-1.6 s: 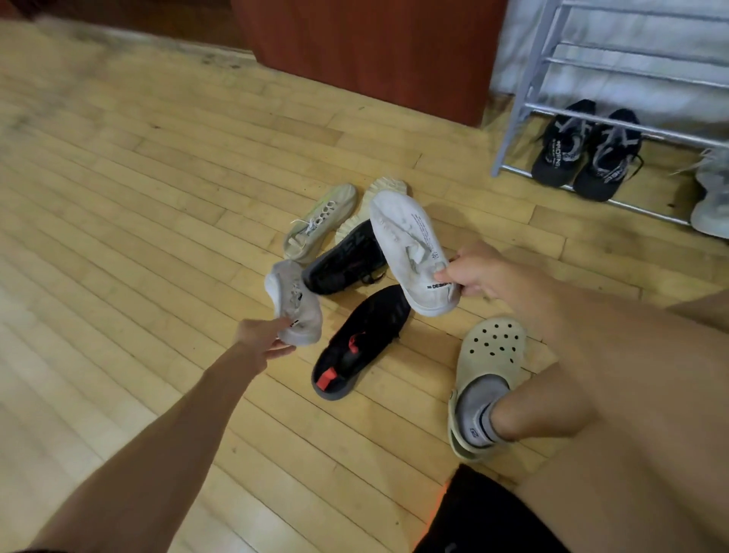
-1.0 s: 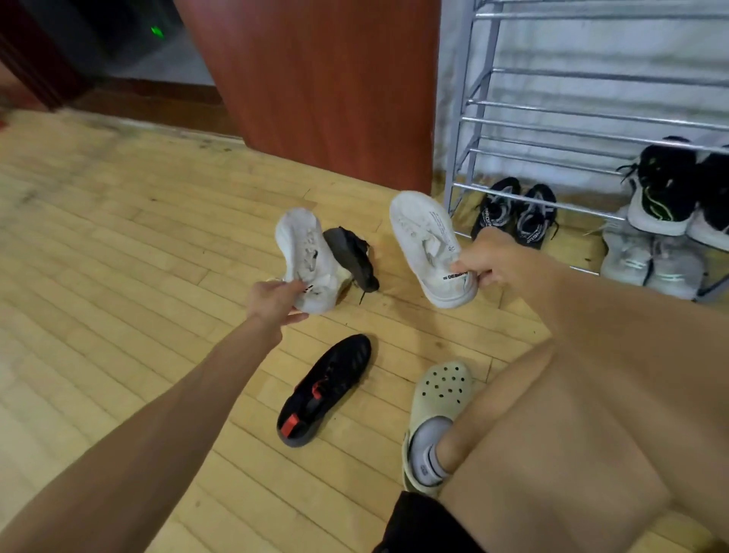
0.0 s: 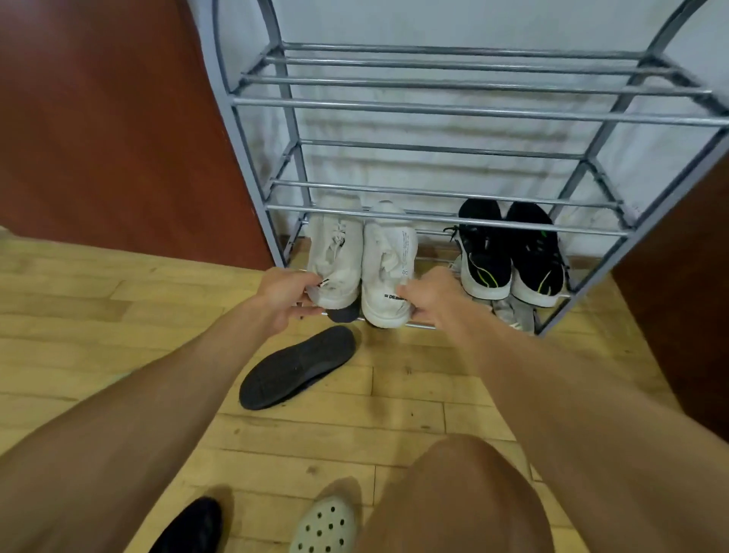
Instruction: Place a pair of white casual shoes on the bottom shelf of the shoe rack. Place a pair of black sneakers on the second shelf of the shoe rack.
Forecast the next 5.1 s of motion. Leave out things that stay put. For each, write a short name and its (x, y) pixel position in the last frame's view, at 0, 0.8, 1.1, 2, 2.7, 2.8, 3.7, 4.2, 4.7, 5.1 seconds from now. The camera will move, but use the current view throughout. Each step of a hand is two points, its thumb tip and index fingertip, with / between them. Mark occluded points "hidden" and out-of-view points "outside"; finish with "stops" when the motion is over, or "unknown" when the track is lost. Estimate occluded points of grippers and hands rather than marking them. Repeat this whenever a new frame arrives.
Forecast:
white casual shoe: (336, 260) (331, 241) stops
white casual shoe: (388, 266) (377, 241) stops
black sneaker with orange logo: (297, 367) (297, 367) (297, 367) (302, 362) (348, 280) (374, 267) (439, 290) (554, 310) outside outside
left hand: (323, 281)/(323, 283) (313, 261)/(312, 262) (281, 325)/(282, 321) (330, 373)/(322, 331) (357, 312)/(332, 227) (383, 299)/(369, 208) (437, 288)/(425, 283) (519, 355)/(520, 321) outside outside
right hand: (391, 291)/(403, 295) (383, 272)/(383, 274) (348, 322)/(352, 333) (384, 351)/(389, 356) (337, 284)/(362, 257) (371, 263)/(395, 236) (476, 269)/(494, 247) (544, 361)/(527, 333) outside outside

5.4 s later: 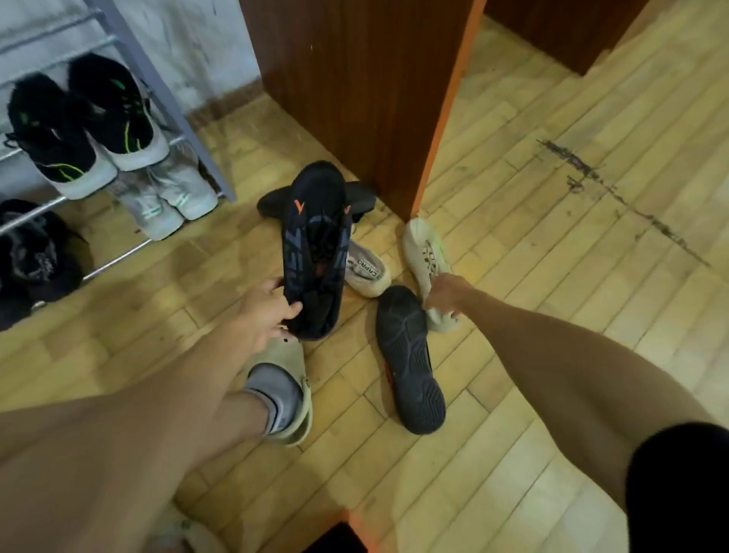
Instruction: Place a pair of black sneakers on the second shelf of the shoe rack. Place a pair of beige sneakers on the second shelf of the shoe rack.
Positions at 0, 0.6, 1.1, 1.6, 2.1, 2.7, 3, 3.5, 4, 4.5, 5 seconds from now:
black sneaker with orange logo: (316, 251) (285, 218) (260, 198) (252, 236) (253, 250) (83, 173) outside outside outside outside outside
black sneaker with orange logo: (316, 202) (340, 202) (325, 193) (328, 232) (317, 234) (237, 173) (86, 126) outside (28, 12) (20, 1) (20, 1)
left hand: (301, 307)/(291, 281) (268, 257)/(258, 239) (239, 231)/(240, 218) (227, 267)/(232, 256) (220, 271)/(227, 269) outside outside outside outside outside (102, 193)/(125, 183)
right hand: (423, 307)/(434, 302) (354, 221)/(354, 191) (341, 195)/(349, 183) (333, 232)/(338, 254) (314, 272)/(334, 261) (273, 211)/(271, 196) (138, 171)/(130, 160) (2, 36)/(29, 40) (30, 6)/(54, 14) (107, 51)/(112, 55) (263, 209)/(269, 208)

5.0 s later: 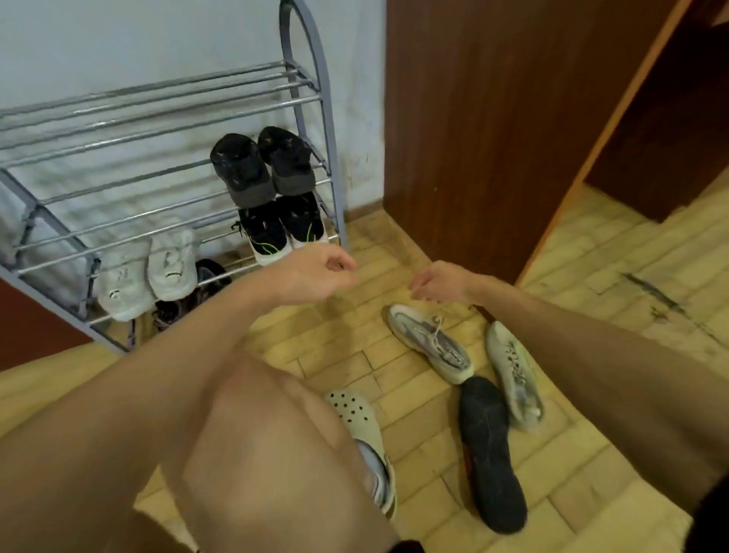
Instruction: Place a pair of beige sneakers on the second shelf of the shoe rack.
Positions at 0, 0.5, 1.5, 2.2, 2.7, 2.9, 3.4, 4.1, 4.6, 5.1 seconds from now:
beige sneaker with grey and pink panels: (431, 343) (431, 343) (426, 331) (165, 173) outside outside (81, 449) (108, 445) (102, 467) (97, 467)
beige sneaker with grey and pink panels: hidden hidden hidden hidden outside outside outside (4, 546) outside outside
left hand: (363, 271)/(362, 266) (445, 361)/(446, 361) (388, 345)/(395, 340) (191, 235)/(170, 218) outside outside outside outside outside outside
right hand: (413, 292)/(410, 292) (509, 404)/(514, 401) (446, 350)/(457, 345) (207, 240)/(201, 226) outside outside (73, 478)/(84, 460) (94, 475)/(118, 455) (92, 497)/(111, 475) (106, 499)/(121, 479)

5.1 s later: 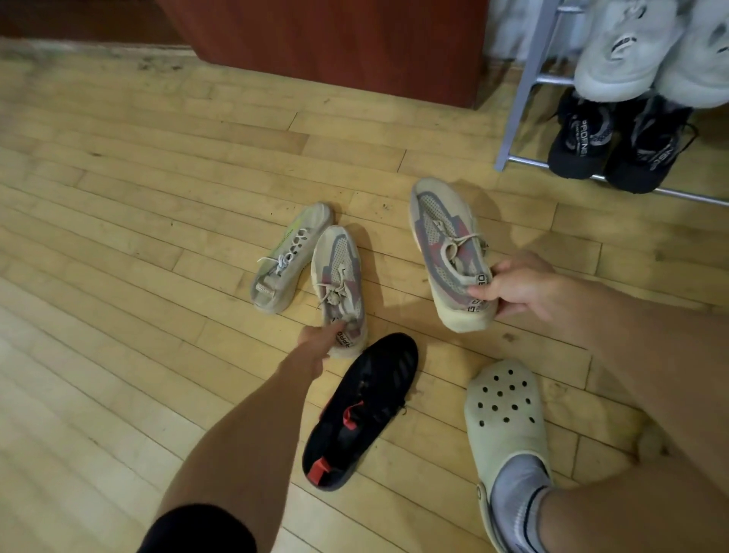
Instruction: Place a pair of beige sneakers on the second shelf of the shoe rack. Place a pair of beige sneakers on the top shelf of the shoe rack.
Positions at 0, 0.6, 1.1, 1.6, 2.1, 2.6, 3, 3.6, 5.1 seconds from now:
beige sneaker with grey and pink panels: (452, 254) (486, 195) outside outside outside outside stops
beige sneaker with grey and pink panels: (339, 288) (318, 175) outside outside outside outside stops
left hand: (349, 317)/(336, 334) (328, 270)/(326, 270) (636, 95)/(602, 112) outside outside outside (297, 244)/(291, 241) (301, 301)/(257, 267) unknown
right hand: (464, 300)/(474, 287) (522, 242)/(556, 218) outside outside outside outside (382, 256)/(382, 246) (422, 290)/(417, 279) unknown

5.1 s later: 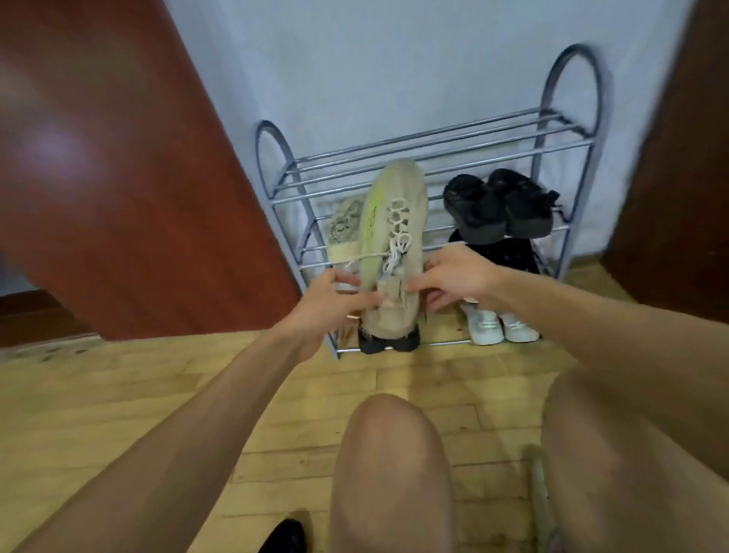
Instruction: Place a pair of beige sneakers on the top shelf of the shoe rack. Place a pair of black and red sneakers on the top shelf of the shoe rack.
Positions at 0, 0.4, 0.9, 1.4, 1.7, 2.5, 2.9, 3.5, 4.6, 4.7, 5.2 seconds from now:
beige sneaker with green stripe: (393, 249) (588, 272) outside outside (700, 416) (518, 144) (474, 95) (485, 127) (482, 133) stops
beige sneaker with green stripe: hidden outside outside outside outside (684, 141) (579, 46) (534, 119) stops
left hand: (388, 300)/(363, 286) (589, 321)/(577, 313) (726, 419)/(708, 400) (721, 487)/(704, 464) (685, 461)/(670, 440) (505, 201)/(487, 175) (476, 126)/(465, 124) (486, 128)/(483, 135) outside outside (725, 551)/(704, 524)
right hand: (400, 290)/(404, 285) (623, 284)/(616, 304) outside outside outside (685, 203)/(700, 199) (594, 87)/(610, 78) (553, 114)/(559, 126) outside outside outside

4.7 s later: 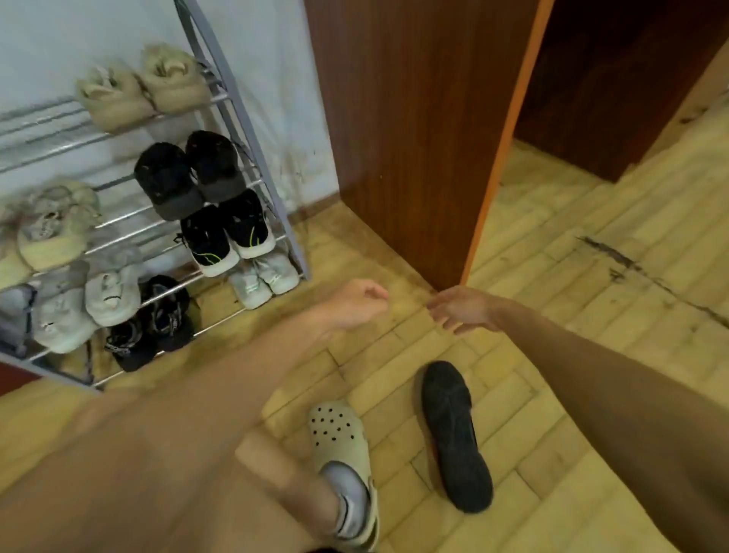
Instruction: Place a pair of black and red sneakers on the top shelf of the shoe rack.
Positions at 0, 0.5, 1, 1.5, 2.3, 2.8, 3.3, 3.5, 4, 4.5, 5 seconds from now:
black and red sneaker: (456, 436) (451, 428) (407, 394) (409, 396) (279, 245) outside outside outside outside outside outside
left hand: (392, 302)/(394, 297) (398, 387)/(393, 374) (376, 389)/(381, 384) (355, 397)/(355, 386) (291, 280)/(278, 265) outside outside outside outside outside outside
right hand: (431, 313)/(428, 307) (450, 444)/(461, 435) (430, 356)/(428, 366) (419, 429)/(438, 423) (317, 281)/(315, 278) outside outside outside outside/(53, 546) outside outside

